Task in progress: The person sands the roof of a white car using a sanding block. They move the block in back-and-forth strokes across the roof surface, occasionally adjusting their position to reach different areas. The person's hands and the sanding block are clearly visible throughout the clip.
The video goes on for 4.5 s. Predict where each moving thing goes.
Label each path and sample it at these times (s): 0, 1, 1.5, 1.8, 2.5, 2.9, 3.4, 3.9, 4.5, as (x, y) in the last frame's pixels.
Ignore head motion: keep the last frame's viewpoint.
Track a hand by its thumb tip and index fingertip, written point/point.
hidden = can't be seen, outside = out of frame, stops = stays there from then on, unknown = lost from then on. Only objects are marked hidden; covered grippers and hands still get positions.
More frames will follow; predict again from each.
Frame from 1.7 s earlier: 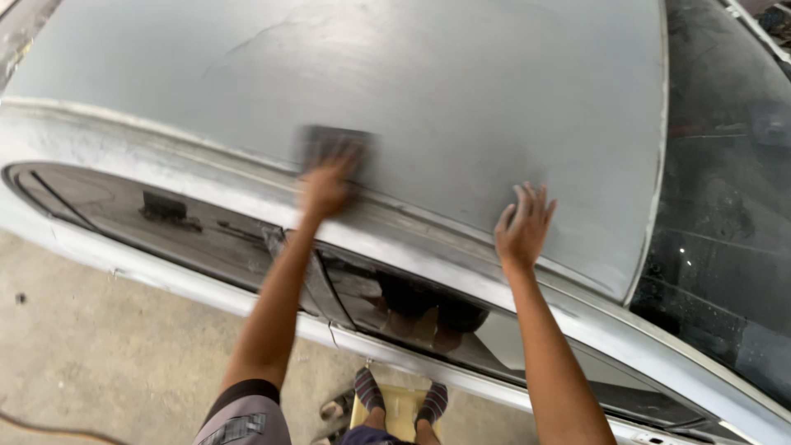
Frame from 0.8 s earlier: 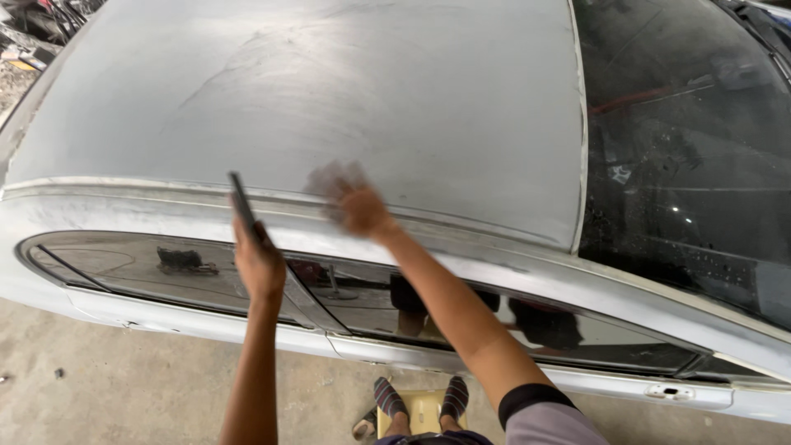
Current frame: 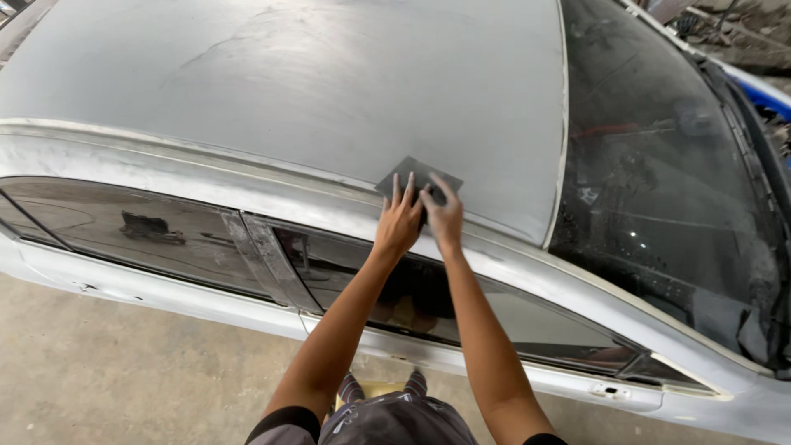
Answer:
dark grey square sanding pad: (419, 189) (453, 197) (508, 189) (454, 191) (450, 183) (442, 174) (481, 133) (538, 108) (465, 121)
left hand: (409, 209)/(423, 179) (391, 183)/(397, 159) (385, 202)/(395, 174) (381, 193)/(399, 172) (386, 193)/(398, 173) (388, 192)/(400, 170) (386, 196)/(398, 174) (384, 192)/(394, 169) (383, 191)/(394, 167)
right hand: (422, 190)/(436, 170) (439, 213)/(450, 184) (467, 210)/(475, 185) (451, 209)/(454, 180) (457, 198)/(459, 173) (451, 186)/(451, 163) (480, 151)/(478, 130) (509, 126)/(511, 108) (483, 139)/(477, 123)

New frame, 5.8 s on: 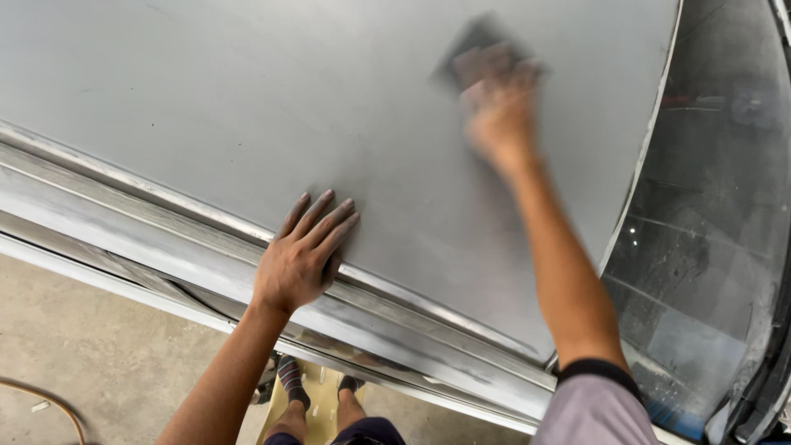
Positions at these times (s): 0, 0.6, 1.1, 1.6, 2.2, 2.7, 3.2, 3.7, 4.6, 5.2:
dark grey square sanding pad: (484, 62) (426, 76) (488, 75) (450, 170) (371, 181) (368, 194) (365, 208) (351, 195) (337, 176) (210, 138)
left hand: (335, 251)/(355, 211) (333, 246)/(351, 213) (333, 247)/(349, 222) (342, 236)/(352, 191) (354, 239)/(365, 185) (412, 238)/(409, 188) (364, 226)/(372, 175) (345, 214)/(361, 171) (332, 194)/(358, 159) (271, 151)/(268, 104)
right hand: (485, 104)/(486, 73) (429, 102)/(416, 72) (440, 101)/(436, 68) (422, 182)/(424, 152) (364, 207)/(364, 175) (426, 256)/(436, 230) (428, 257)/(438, 230) (432, 254)/(440, 229) (424, 243)/(437, 218) (426, 219)/(431, 210)

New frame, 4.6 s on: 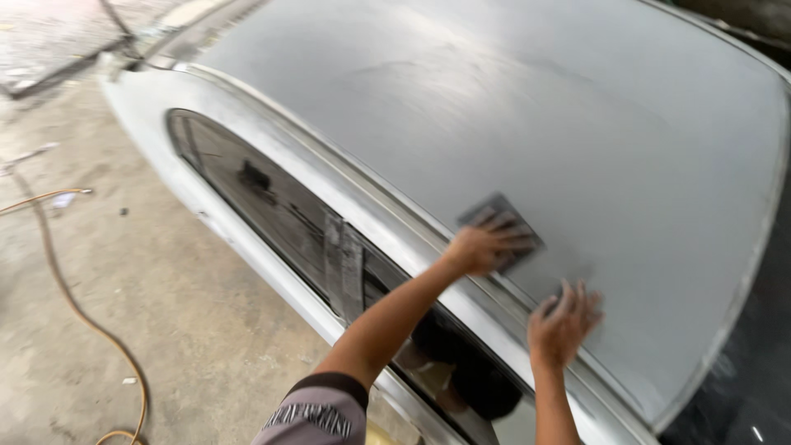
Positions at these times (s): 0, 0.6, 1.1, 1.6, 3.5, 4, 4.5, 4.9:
dark grey square sanding pad: (501, 232) (433, 191) (464, 206) (521, 242) (506, 231) (506, 223) (515, 212) (513, 226)
left hand: (494, 242)/(517, 225) (466, 205)/(472, 180) (474, 231)/(490, 206) (509, 254)/(532, 240) (501, 246)/(519, 228) (507, 244)/(520, 218) (521, 243)/(531, 211) (513, 245)/(525, 212)
right hand: (553, 297)/(566, 281) (551, 287)/(556, 281) (546, 289)/(551, 282) (539, 274)/(543, 266) unknown

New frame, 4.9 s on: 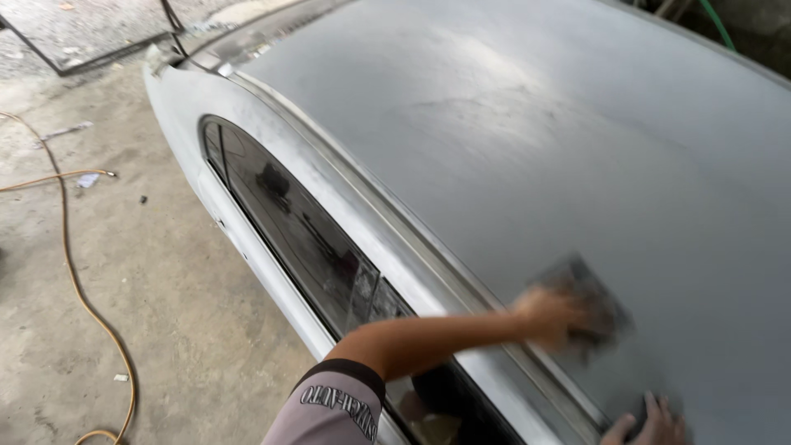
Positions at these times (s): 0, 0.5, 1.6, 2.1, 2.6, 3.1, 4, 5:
dark grey square sanding pad: (578, 307) (578, 269) (529, 158) (576, 184) (611, 275) (575, 262) hidden (683, 438)
left hand: (578, 331)/(594, 292) (577, 296)/(600, 270) (576, 191)/(582, 165) (602, 220)/(614, 194) (617, 300)/(641, 270) (579, 313)/(609, 278) (626, 424)/(673, 431) (599, 395)/(642, 364)
right hand: (634, 397)/(652, 385) (629, 420)/(654, 400) (632, 421)/(656, 397) (633, 424)/(659, 400) (636, 421)/(660, 398) (643, 417)/(687, 403) outside outside/(679, 408)

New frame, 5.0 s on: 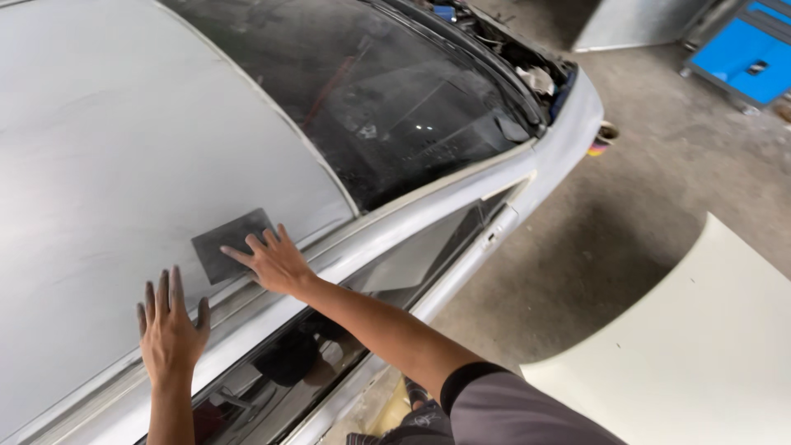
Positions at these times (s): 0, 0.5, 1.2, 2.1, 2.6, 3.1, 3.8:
dark grey square sanding pad: (236, 246) (265, 250) (254, 247) (254, 231) (250, 250) (291, 204) (268, 216)
left hand: (205, 295)/(173, 262) (177, 316)/(169, 293) (177, 327)/(173, 307) unknown
right hand: (243, 275)/(211, 245) (296, 246)/(274, 225) (275, 260)/(250, 228) (266, 248)/(231, 223) (264, 250)/(234, 228) (288, 235)/(266, 208) (287, 232)/(255, 210)

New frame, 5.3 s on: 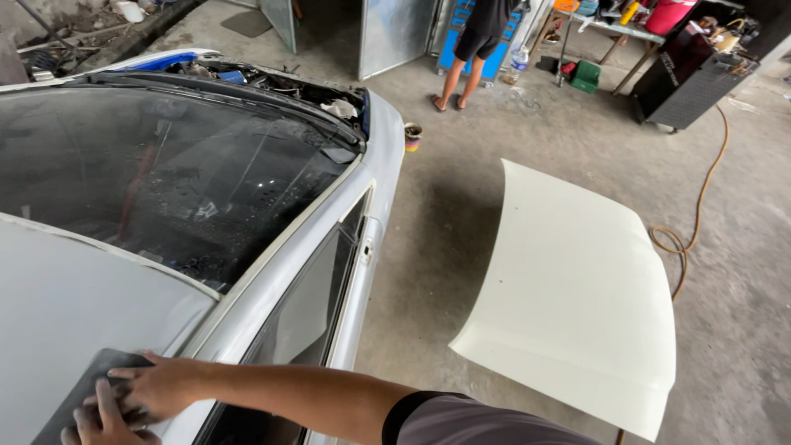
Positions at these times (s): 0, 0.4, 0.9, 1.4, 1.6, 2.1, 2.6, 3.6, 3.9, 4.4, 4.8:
dark grey square sanding pad: (105, 393) (121, 387) (87, 394) (115, 367) (140, 348) (120, 374) (141, 361) (152, 361) (149, 359) (156, 350) (144, 363)
left hand: (135, 408)/(102, 352) (156, 388)/(160, 348) (151, 396)/(146, 359) (172, 373)/(166, 334) (173, 369)/(171, 329) (177, 372)/(176, 343) (199, 354)/(196, 331) (186, 379)/(204, 342) (193, 372)/(202, 336) (185, 375)/(202, 343) (191, 371)/(196, 340)
right hand: outside/(66, 428) (171, 316)/(148, 286) (213, 329)/(184, 288) (215, 330)/(190, 290) (214, 323)/(190, 282) (225, 294)/(197, 278) (230, 299)/(207, 290) stops

